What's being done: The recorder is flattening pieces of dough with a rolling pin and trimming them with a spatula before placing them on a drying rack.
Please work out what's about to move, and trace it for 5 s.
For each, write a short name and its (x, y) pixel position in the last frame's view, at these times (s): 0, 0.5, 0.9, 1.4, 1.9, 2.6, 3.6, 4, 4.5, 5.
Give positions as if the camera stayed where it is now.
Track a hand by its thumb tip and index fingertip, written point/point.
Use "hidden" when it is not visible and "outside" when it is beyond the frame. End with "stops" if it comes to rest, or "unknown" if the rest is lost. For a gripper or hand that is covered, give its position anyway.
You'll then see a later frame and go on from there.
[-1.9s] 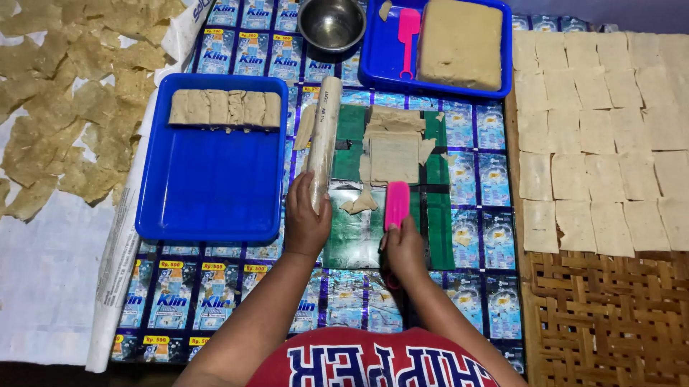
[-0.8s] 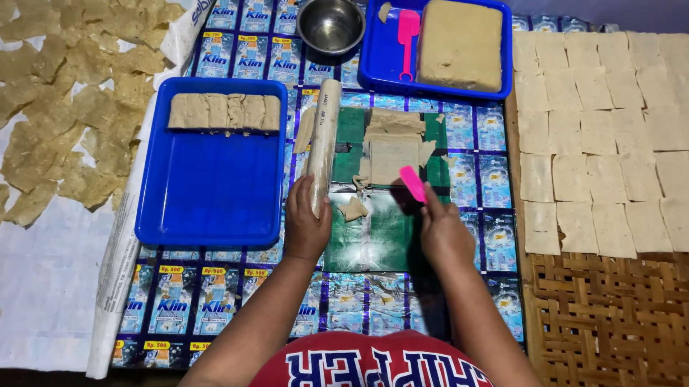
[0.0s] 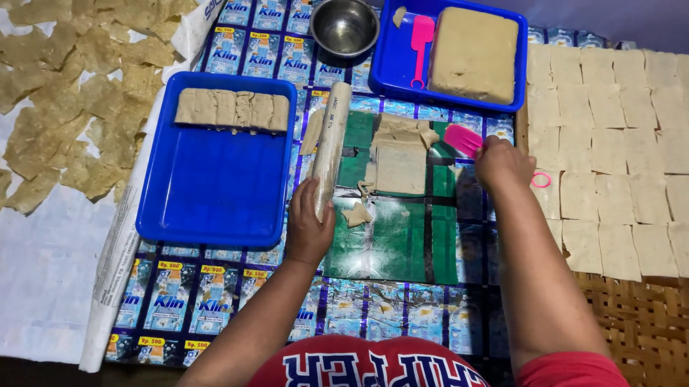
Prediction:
pink plastic spatula: (487, 153) (479, 159) (462, 155) (430, 150) (444, 184) (433, 202) (429, 222) stops
thin rectangular dough sheet: (401, 170) (401, 170) (401, 170) (401, 170) (401, 170) (401, 170) (381, 172) (463, 261) (533, 285) (540, 283)
left hand: (329, 203)/(318, 182) (328, 203)/(317, 181) (327, 202)/(316, 179) (325, 203)/(314, 180) (324, 203)/(313, 181) (377, 211)/(379, 192) (378, 161)/(381, 153) (456, 240)/(464, 238) (524, 257)/(529, 251) (539, 261)/(547, 250)
right hand: (478, 148)/(487, 150) (474, 164)/(472, 165) (456, 159)/(454, 162) (422, 156)/(425, 157) (433, 180)/(437, 194) (416, 196)/(415, 211) (435, 234)/(437, 223) (511, 251)/(470, 244) (553, 304)/(548, 295) (541, 311)/(539, 302)

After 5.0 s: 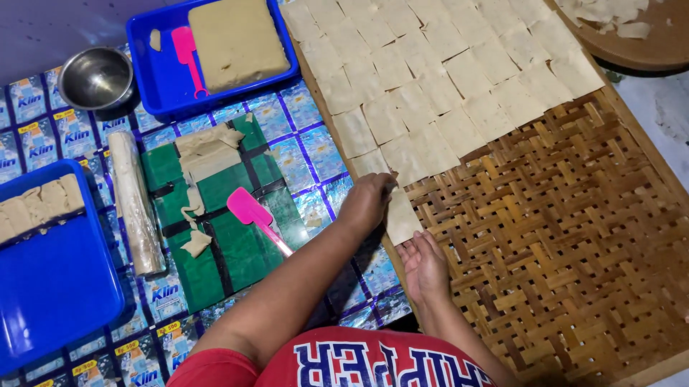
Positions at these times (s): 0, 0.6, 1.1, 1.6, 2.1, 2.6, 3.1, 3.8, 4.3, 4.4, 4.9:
pink plastic spatula: (261, 221) (261, 221) (261, 221) (261, 221) (261, 221) (261, 221) (286, 205) (278, 155) stops
thin rectangular dough sheet: (402, 216) (403, 194) stops
small folded dough scrap: (196, 243) (196, 243) (196, 243) (196, 243) (196, 243) (196, 243) (196, 243) (187, 215) hidden hidden hidden
left hand: (391, 198)/(392, 184) (378, 198)/(380, 192) (387, 247)/(384, 231) (384, 216)/(377, 201) (380, 203)/(370, 202) (339, 217)/(343, 207) (183, 225)/(181, 213) (164, 228)/(165, 216) (168, 158)/(171, 143) (175, 140)/(175, 122) (189, 150)/(187, 133)
right hand: (418, 238)/(415, 230) (426, 268)/(424, 250) (412, 295)/(418, 270) (404, 271)/(407, 248) (401, 268)/(403, 248) (396, 243)/(399, 243) (303, 217)/(309, 208) (200, 225)/(194, 222) (220, 135)/(218, 123) (222, 136)/(212, 112) (211, 149)/(215, 142)

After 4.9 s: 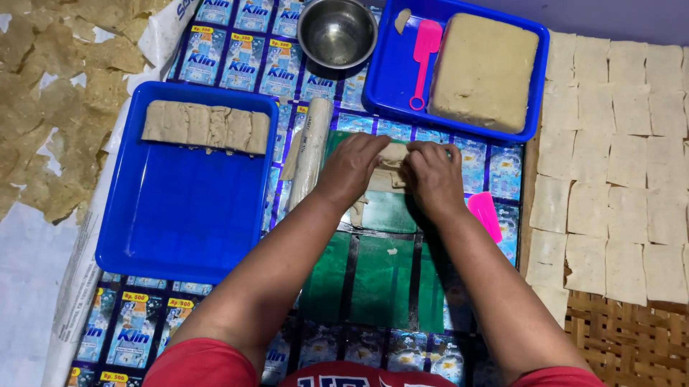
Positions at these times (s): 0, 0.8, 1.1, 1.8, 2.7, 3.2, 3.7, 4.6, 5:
plastic-wrapped rolling pin: (309, 161) (309, 161) (307, 167) (384, 187) (383, 189) (381, 190) (383, 188) (383, 196) (384, 199)
ragged piece of dough: (392, 162) (393, 184) (392, 180) (395, 173) (391, 175) (388, 174) (389, 173) (389, 180) (389, 180)
left hand: (381, 157)/(391, 141) (373, 201)/(374, 191) (316, 199)/(283, 170) (369, 213)/(375, 179) (351, 154)/(341, 169) (347, 157)/(339, 175) (349, 155)/(340, 173) (352, 163)/(342, 175) (351, 167)/(340, 171)
right hand: (400, 167)/(409, 163) (402, 200)/(411, 196) (421, 196)/(422, 196) (428, 169)/(444, 172) (431, 177)/(437, 185) (428, 170)/(435, 178) (434, 170)/(437, 178) (436, 183)/(442, 194) (428, 173)/(443, 182)

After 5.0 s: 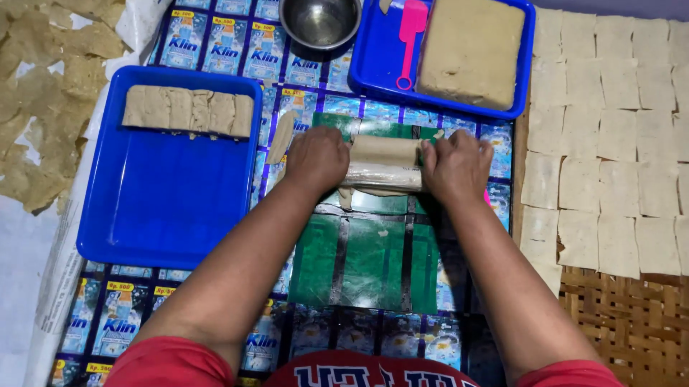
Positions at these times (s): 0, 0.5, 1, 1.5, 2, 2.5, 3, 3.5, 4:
plastic-wrapped rolling pin: (381, 176) (376, 180) (375, 194) (374, 196) (376, 174) (374, 203) (380, 214) (376, 180) (376, 163)
ragged piece of dough: (385, 156) (378, 155) (381, 162) (380, 165) (376, 176) (382, 170) (389, 172) (380, 165) (378, 171)
left hand: (347, 143)/(336, 148) (340, 137)/(337, 113) (336, 168)/(337, 135) (338, 165)/(335, 139) (338, 121)/(329, 88) (340, 182)/(334, 159) (350, 212)/(343, 186) (340, 146)/(335, 124) (340, 119)/(332, 88)
right hand: (424, 146)/(439, 155) (405, 140)/(422, 105) (408, 171)/(426, 137) (406, 171)/(424, 134) (406, 126)/(431, 86) (412, 187)/(427, 160) (419, 204)/(437, 174) (414, 145)/(424, 112) (414, 118)/(434, 84)

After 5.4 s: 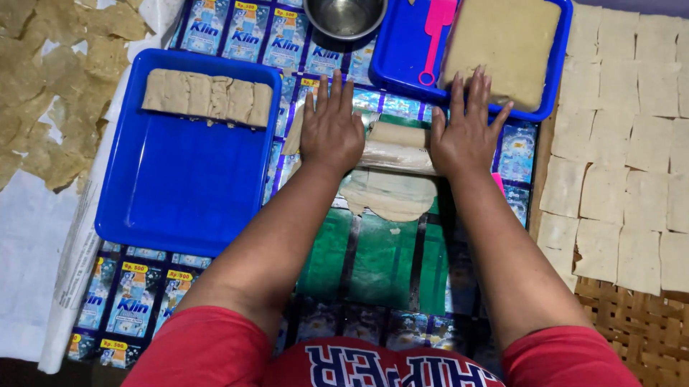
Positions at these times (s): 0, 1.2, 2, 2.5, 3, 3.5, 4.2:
pink plastic spatula: (498, 186) (512, 211) (494, 171) (452, 159) (469, 179) (490, 204) (431, 199)
plastic-wrapped rolling pin: (394, 158) (304, 151) (312, 153) stops
left hand: (359, 114)/(350, 79) (315, 210)/(299, 174) (320, 213)/(309, 184) stops
right hand: (437, 109)/(459, 73) (498, 204)/(503, 194) (452, 167)/(460, 175) (413, 160)/(419, 164) (430, 181)/(436, 177) (451, 206)/(454, 204) (395, 202)/(401, 204)

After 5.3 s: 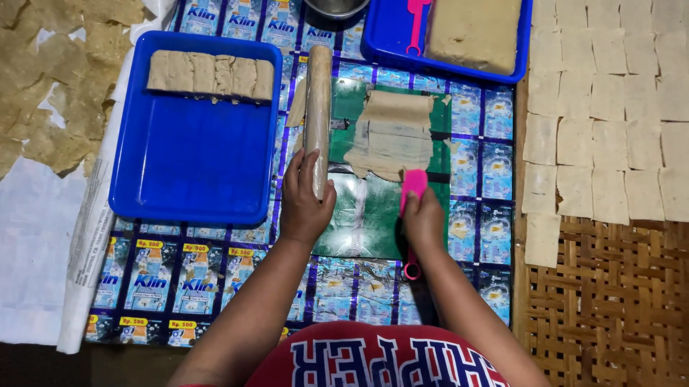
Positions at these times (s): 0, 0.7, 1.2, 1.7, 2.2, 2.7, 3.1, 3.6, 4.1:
pink plastic spatula: (412, 215) (366, 200) (427, 214) (425, 195) (422, 193) (376, 197) (374, 189) (374, 189) (458, 210)
curled strip of dough: (379, 174) (339, 175) (345, 173) stops
right hand: (411, 195)/(415, 199) (357, 197)/(364, 197) (423, 194)/(430, 198) (422, 173)/(430, 173) (420, 172)/(429, 176) (373, 177)/(380, 183) (371, 170)/(379, 171) (368, 170)/(379, 169) (451, 205)/(438, 188)

